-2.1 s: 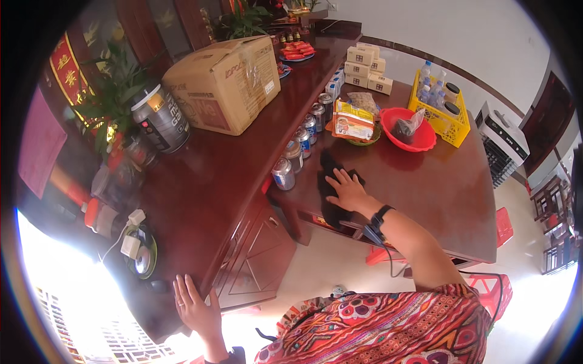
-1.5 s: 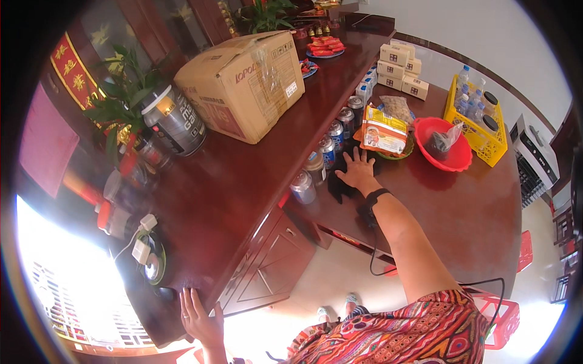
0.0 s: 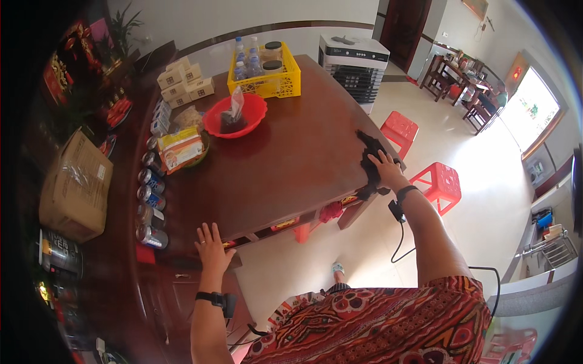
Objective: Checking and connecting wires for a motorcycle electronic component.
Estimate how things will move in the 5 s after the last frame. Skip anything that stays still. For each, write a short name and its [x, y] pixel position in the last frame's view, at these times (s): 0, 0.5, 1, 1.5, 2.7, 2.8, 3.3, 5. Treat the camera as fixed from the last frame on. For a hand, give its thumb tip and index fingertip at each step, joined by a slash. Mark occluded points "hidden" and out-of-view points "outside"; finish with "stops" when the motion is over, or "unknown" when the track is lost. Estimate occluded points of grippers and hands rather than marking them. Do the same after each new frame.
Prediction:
black cloth: [373, 164] [355, 127] [336, 135] [366, 141] [362, 175] [348, 173] [280, 177] [285, 184]
left hand: [232, 250]/[213, 222] [186, 237]/[161, 213] [201, 210]/[175, 185] [225, 176]/[210, 143] [346, 202]/[361, 180] [327, 198]/[342, 181] [275, 172]/[266, 166] [279, 167]/[275, 168]
right hand: [380, 186]/[370, 154] [370, 149]/[352, 118] [345, 160]/[327, 132] [375, 174]/[367, 140] [387, 197]/[396, 181] [398, 199]/[407, 183] [424, 199]/[432, 182] [384, 154]/[387, 132]

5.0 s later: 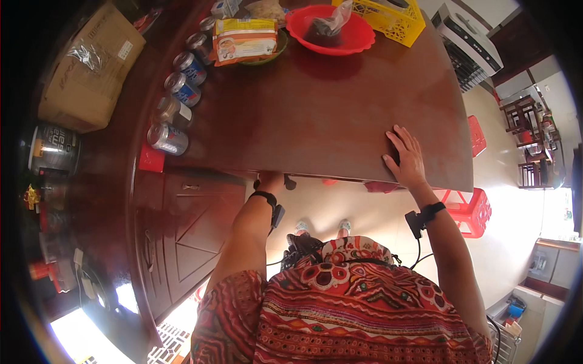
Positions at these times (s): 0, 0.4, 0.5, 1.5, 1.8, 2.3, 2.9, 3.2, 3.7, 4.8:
black cloth: [289, 183] [296, 197] [311, 192] [343, 185] [343, 178] [315, 198] [382, 139] [376, 147] [449, 139] [435, 140]
left hand: [283, 166]/[279, 167] [298, 193]/[291, 189] [304, 182]/[296, 177] [338, 183]/[333, 172] [338, 175]/[336, 173] [305, 194]/[298, 185] [324, 133]/[314, 109] [317, 146]/[306, 124] [317, 146]/[305, 123] [323, 153]/[310, 128]
right hand: [388, 155]/[392, 133] [379, 147]/[380, 125] unknown

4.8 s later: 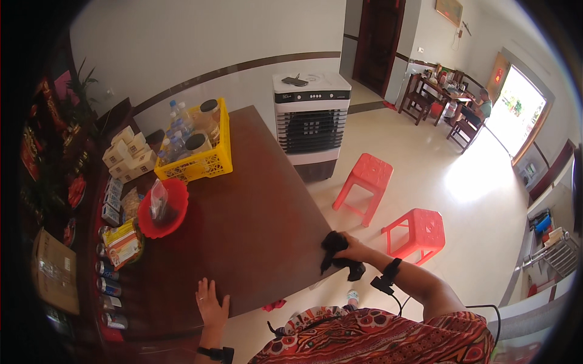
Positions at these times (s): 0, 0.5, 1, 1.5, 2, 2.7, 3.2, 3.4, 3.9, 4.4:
black cloth: [337, 252] [319, 234] [308, 222] [291, 190] [271, 166] [251, 125] [249, 122] [249, 123] [255, 142] [260, 152]
left hand: [229, 298]/[213, 281] [337, 253]/[309, 227] [320, 236]/[297, 212] [300, 204]/[282, 179] [279, 175]/[259, 159] [258, 132]/[243, 119] [253, 125]/[241, 116] [252, 126]/[243, 117] [267, 155]/[253, 141] [264, 159]/[251, 155]
right hand: [332, 256]/[334, 233] [326, 249]/[312, 214] [338, 222]/[321, 204] [358, 141]/[351, 134] [333, 93]/[333, 86] [333, 91]/[332, 86] [332, 88]/[329, 82] [331, 86]/[327, 81] [329, 83]/[326, 78] [287, 104]/[272, 96]

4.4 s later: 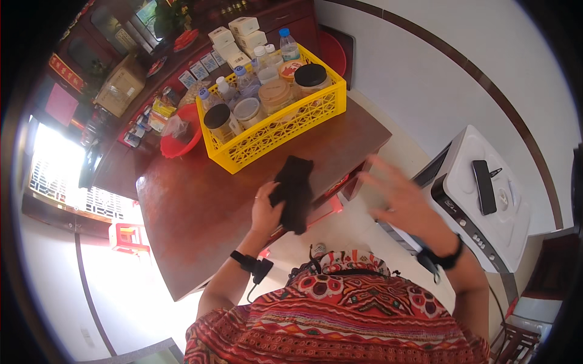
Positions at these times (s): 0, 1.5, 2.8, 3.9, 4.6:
black cloth: [293, 193] [350, 157] [342, 136] [331, 132] [483, 124]
yellow plastic basket of bottles and jars: [271, 109] [273, 104] [246, 183] [256, 183] [349, 134]
left hand: [281, 204]/[276, 184] [231, 137]/[226, 136] [188, 254]/[192, 247] [187, 186]/[202, 185] [234, 97]/[252, 106]
right hand: [377, 210]/[370, 174] [336, 173]/[340, 148] [342, 130]/[339, 111] [331, 138]/[333, 134] [480, 134]/[470, 123]

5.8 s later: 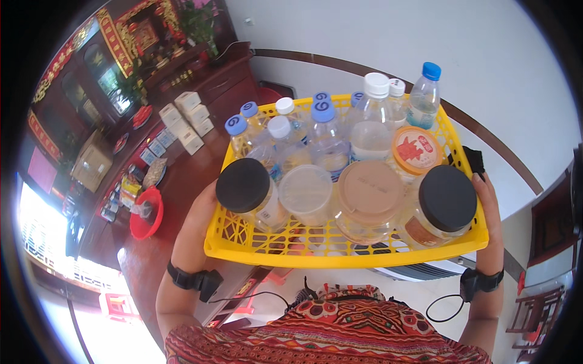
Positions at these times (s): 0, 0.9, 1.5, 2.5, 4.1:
black cloth: [474, 161] [350, 159] [355, 162] [397, 184] [517, 200]
yellow plastic basket of bottles and jars: [346, 187] [272, 227] [269, 232] [230, 192] [230, 192]
white and black air cooler: [424, 271] [424, 271] [424, 271] [424, 271] [496, 160]
left hand: [226, 178]/[246, 182] [207, 250]/[222, 246] [209, 244]/[225, 241] [315, 313]/[317, 307] [434, 138]/[432, 144]
right hand: [478, 174]/[468, 164] [350, 166]/[343, 158] [353, 156]/[348, 145] [407, 191]/[402, 173] [520, 203]/[527, 195]

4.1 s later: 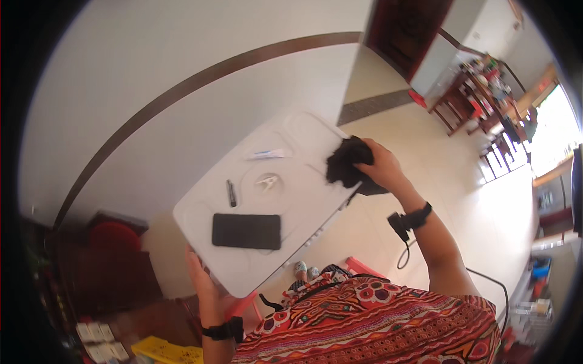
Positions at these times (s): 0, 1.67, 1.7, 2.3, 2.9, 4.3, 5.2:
black cloth: [350, 164] [374, 152] [374, 151] [338, 137] [333, 140] [346, 131] [322, 97]
white and black air cooler: [269, 202] [283, 180] [283, 178] [263, 172] [266, 179] [262, 201] [261, 231]
left hand: [195, 254]/[203, 242] [214, 232]/[213, 222] [215, 232]/[213, 222] [211, 243]/[207, 233] [241, 260]/[232, 252] [290, 271]/[286, 268] [302, 290]/[302, 289]
right hand: [357, 165]/[361, 142] [383, 157]/[392, 132] [383, 157]/[391, 132] [349, 143]/[358, 119] [344, 143]/[346, 118] [346, 133]/[334, 119] [321, 97]/[310, 87]

